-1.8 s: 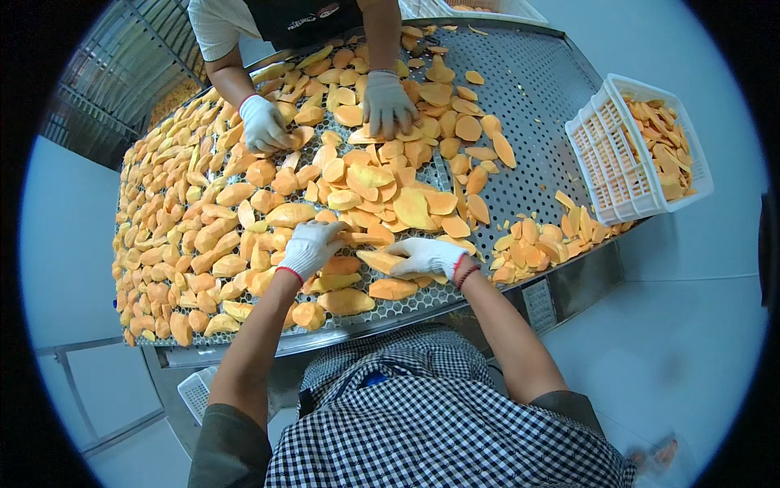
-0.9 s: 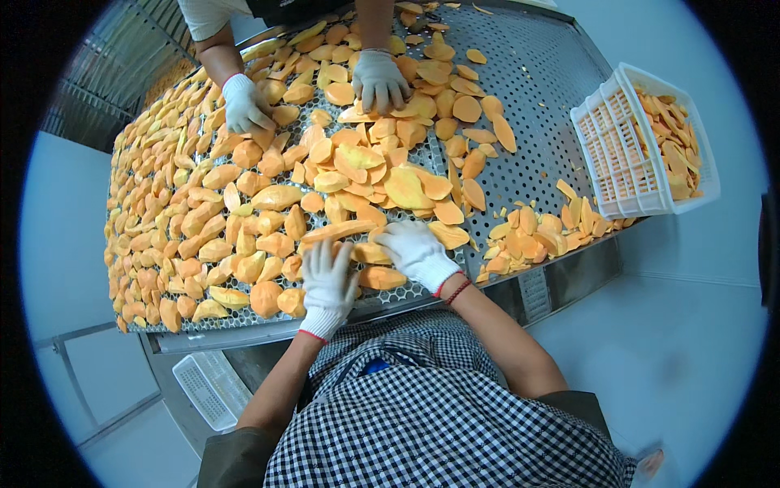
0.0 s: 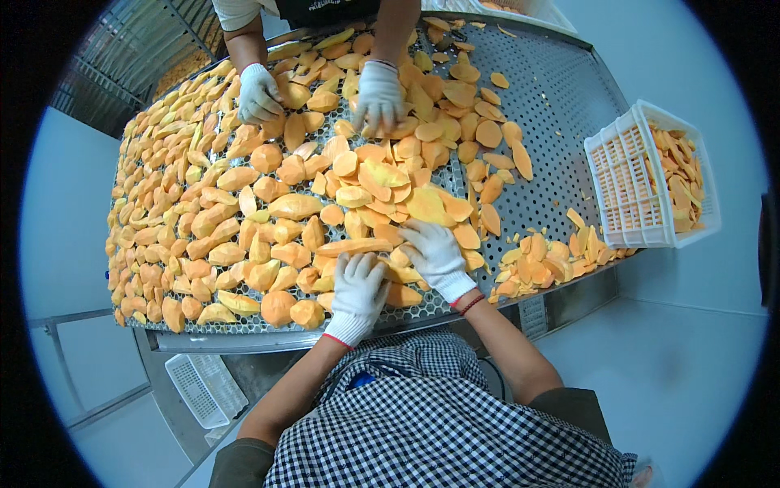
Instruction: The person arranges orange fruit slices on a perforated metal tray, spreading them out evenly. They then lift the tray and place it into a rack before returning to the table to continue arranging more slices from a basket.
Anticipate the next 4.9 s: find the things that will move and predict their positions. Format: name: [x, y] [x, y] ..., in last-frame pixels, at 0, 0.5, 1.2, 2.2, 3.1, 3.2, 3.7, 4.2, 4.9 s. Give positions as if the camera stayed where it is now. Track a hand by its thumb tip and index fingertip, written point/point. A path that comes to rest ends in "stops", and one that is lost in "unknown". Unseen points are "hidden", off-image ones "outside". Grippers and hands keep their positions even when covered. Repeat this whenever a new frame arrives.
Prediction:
large long yellow fruit slice: hidden hidden [367, 201] [395, 183] [391, 217] [389, 217] [384, 223] [394, 224] [394, 224]
large oval orange fruit slice: hidden hidden hidden hidden [397, 174] [397, 174] [397, 174] [397, 197] [388, 200]
left hand: [386, 287]/[384, 261] [373, 274]/[362, 242] [377, 276]/[366, 242] [376, 276]/[367, 242] [370, 273]/[361, 242] [370, 264]/[360, 234] [361, 246]/[353, 222] [348, 208]/[355, 190] [357, 205]/[361, 175]
right hand: [399, 253]/[400, 231] [387, 264]/[382, 238] [443, 172]/[453, 152] [392, 180]/[399, 172] [405, 232]/[398, 204] [406, 236]/[397, 204] [393, 238]/[382, 211] [402, 211]/[401, 188] [404, 173]/[401, 157]

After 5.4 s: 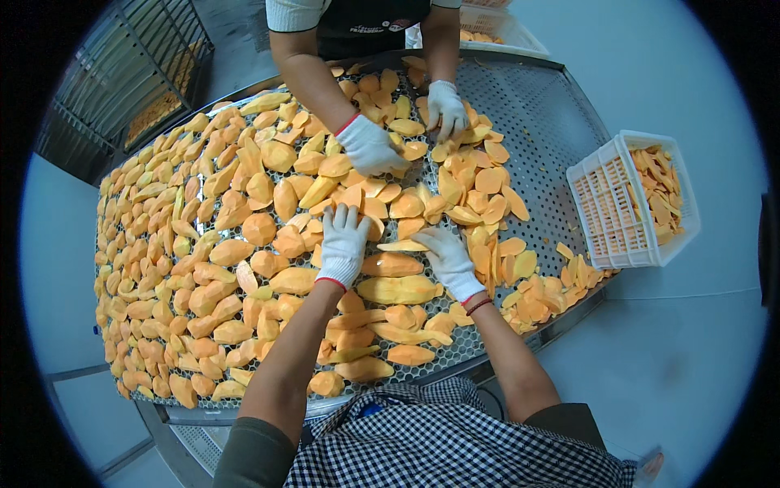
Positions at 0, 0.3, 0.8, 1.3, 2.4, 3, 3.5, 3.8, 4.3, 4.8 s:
left hand: [357, 237]/[364, 215] [359, 243]/[360, 224] [361, 240]/[360, 224] [351, 253]/[353, 241] [395, 320]/[391, 296] [403, 350]/[398, 328] [431, 340]/[429, 313] [433, 340]/[437, 309] [400, 326]/[394, 303] [398, 356]/[401, 329]
right hand: [427, 251]/[414, 237] [420, 252]/[406, 237] [403, 251]/[396, 236] [410, 249]/[412, 226] [438, 255]/[443, 238] [489, 265]/[493, 255] [466, 286]/[478, 264] [483, 280]/[485, 261] [448, 357]/[445, 335] [429, 355]/[423, 340]

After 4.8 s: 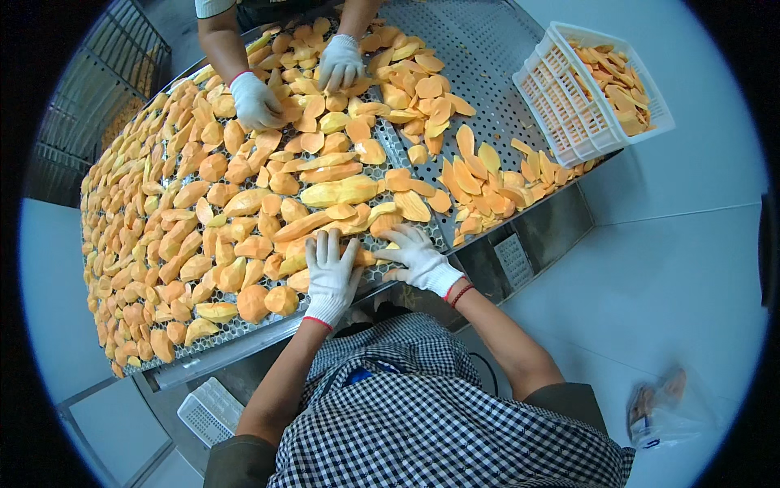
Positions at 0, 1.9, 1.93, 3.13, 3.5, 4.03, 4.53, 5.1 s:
left hand: [357, 271]/[354, 239] [404, 238]/[401, 201] [405, 238]/[403, 203] [385, 186]/[386, 157] [387, 188]/[387, 159] [376, 218]/[366, 186] [348, 246]/[337, 219] [332, 250]/[319, 227]
right hand: [389, 266]/[379, 250] [443, 181]/[451, 163] [446, 183]/[452, 164] [454, 151]/[472, 132] [412, 146]/[426, 124] [389, 162]/[400, 138] [401, 132]/[406, 114] [429, 94]/[419, 96]

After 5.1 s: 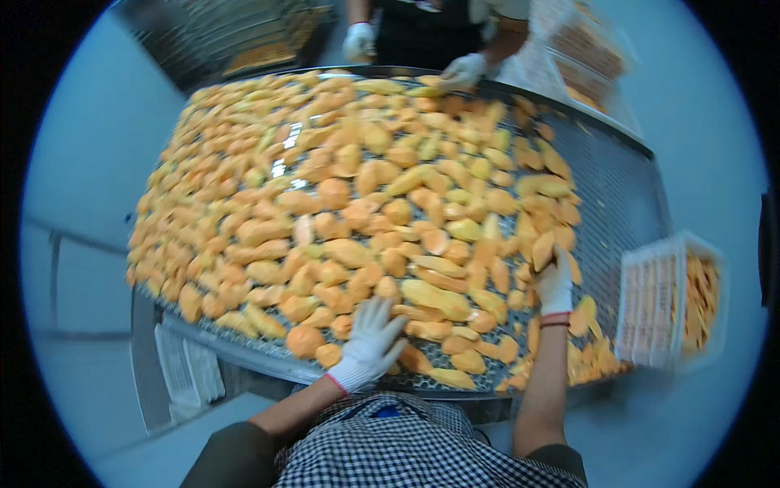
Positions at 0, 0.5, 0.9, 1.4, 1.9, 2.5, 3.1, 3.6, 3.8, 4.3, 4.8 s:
mesh tray loaded with orange fruit slices: [329, 195] [329, 195] [329, 195] [329, 195] [304, 199] [314, 193] [343, 183] [339, 183] [342, 181] [335, 188] [290, 201]
small oval orange fruit slice: [544, 249] [527, 251] [482, 265] [431, 345] [454, 381] [449, 400] [453, 370] [435, 342] [434, 343] hidden hidden
left hand: [404, 342]/[404, 317] [352, 370]/[346, 348] [293, 282]/[283, 259] [286, 200]/[283, 181] [161, 289]/[162, 280] [183, 292]/[200, 279] [179, 286]/[192, 282] [180, 283]/[192, 281] [175, 281]/[189, 277] [182, 283]/[191, 277] [172, 289]/[185, 277]
right hand: [556, 246]/[547, 241] [557, 245]/[540, 244] [495, 266]/[488, 257] [440, 348]/[444, 327] [459, 388]/[470, 367] [458, 408]/[459, 393] [447, 383]/[471, 362] [433, 361]/[447, 338] [440, 363]/[460, 347] [493, 386]/[474, 355] [533, 391]/[519, 375]

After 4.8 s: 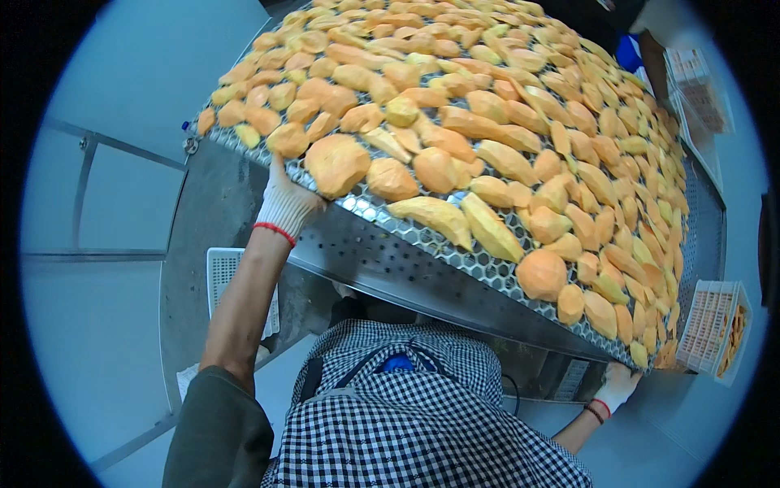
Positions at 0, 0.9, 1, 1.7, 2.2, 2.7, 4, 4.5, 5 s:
mesh tray loaded with orange fruit slices: [481, 104] [464, 106] [461, 93] [488, 77] [480, 78] [471, 85] [448, 114] [457, 114] [463, 111]
left hand: [283, 152]/[308, 143] [288, 143]/[330, 133] [298, 142]/[331, 132] [282, 168]/[310, 152] [281, 172]/[303, 161] [271, 179]/[302, 170] [291, 179]/[298, 183] [279, 186]/[297, 188] [267, 180]/[290, 182]
right hand: [640, 363]/[634, 346] [622, 348]/[639, 341] [627, 354]/[636, 344] [633, 355]/[627, 349] [628, 344]/[625, 345] [617, 341]/[618, 343] [604, 392]/[614, 390] [605, 397]/[612, 395] [602, 398]/[611, 396]

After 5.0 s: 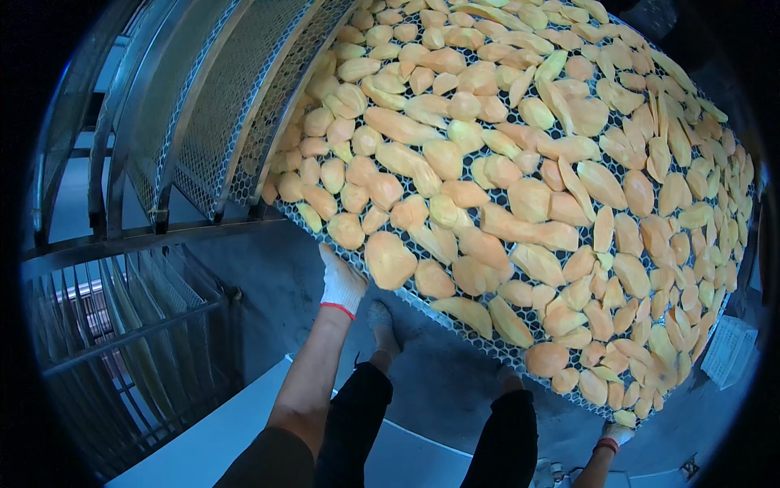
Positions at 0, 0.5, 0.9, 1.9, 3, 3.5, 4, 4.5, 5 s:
mesh tray loaded with orange fruit slices: [512, 152] [512, 153] [562, 208] [627, 261] [613, 294] [684, 277] stops
empty metal mesh tray: [274, 104] [274, 104] [274, 104] [274, 104] [274, 104] [664, 310] [700, 300] [742, 348] hidden
left hand: [328, 243]/[349, 239] [377, 281]/[413, 276] [397, 291]/[416, 284] unknown
right hand: [609, 422]/[619, 420] [630, 411]/[628, 401] [647, 430]/[643, 412] [675, 359]/[660, 345] [639, 329]/[624, 315] [653, 358]/[629, 340] [680, 388]/[671, 379] unknown

